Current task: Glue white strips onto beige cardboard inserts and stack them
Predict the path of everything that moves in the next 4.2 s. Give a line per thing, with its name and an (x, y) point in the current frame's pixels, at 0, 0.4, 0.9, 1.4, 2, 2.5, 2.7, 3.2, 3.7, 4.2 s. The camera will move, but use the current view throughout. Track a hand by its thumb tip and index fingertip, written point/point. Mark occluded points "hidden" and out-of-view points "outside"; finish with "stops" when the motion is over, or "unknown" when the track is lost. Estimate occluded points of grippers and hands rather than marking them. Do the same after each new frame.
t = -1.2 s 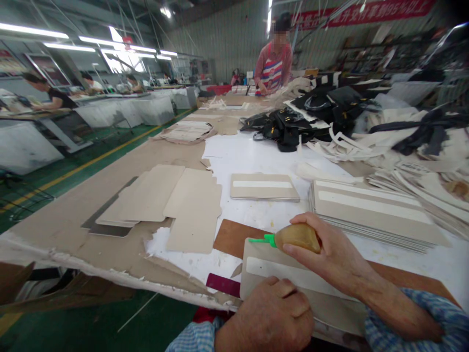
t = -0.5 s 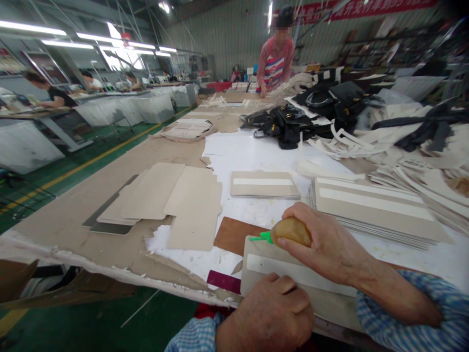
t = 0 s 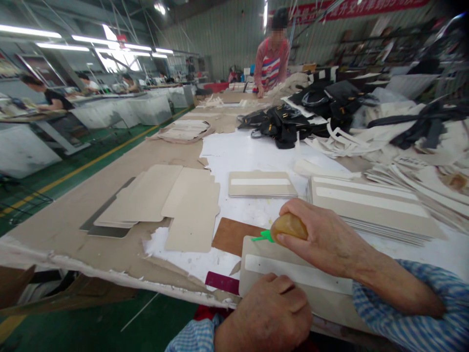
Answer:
amber glue bottle with green nozzle: (287, 229) (290, 228) (296, 227) (287, 227) (302, 226) (322, 228) (332, 230) (359, 238) (396, 250) (431, 258)
left hand: (308, 323)/(299, 319) (308, 321)/(298, 318) (307, 322)/(299, 317) (307, 320)/(298, 317) (307, 317)/(299, 316) (305, 314)/(299, 317) (306, 314)/(299, 316) (308, 309)/(303, 311) (310, 310)/(305, 307) (308, 309)/(304, 305)
right hand: (283, 232)/(282, 222) (285, 232)/(284, 222) (290, 230)/(291, 221) (283, 230)/(282, 219) (296, 229)/(297, 221) (315, 233)/(316, 225) (324, 234)/(326, 228) (347, 240)/(351, 236) (381, 248)/(383, 246) (415, 254)/(411, 252)

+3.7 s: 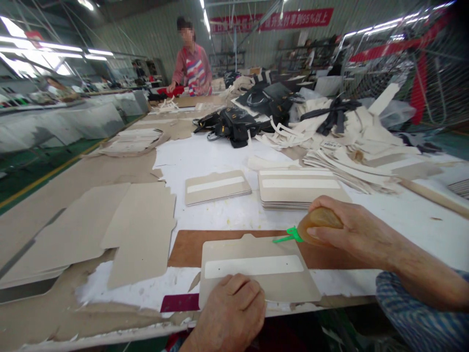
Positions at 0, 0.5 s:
amber glue bottle with green nozzle: (319, 225) (340, 225)
right hand: (308, 227)/(312, 223) (330, 225)/(331, 223)

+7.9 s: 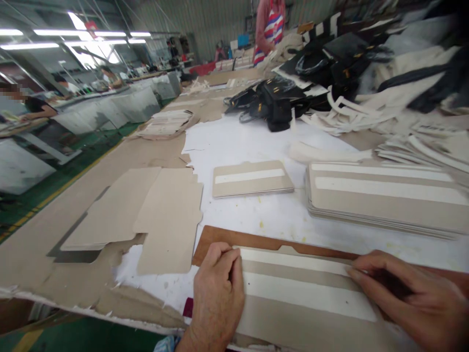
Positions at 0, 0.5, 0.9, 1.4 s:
white strip: (293, 261) (288, 259) (285, 258) (284, 257)

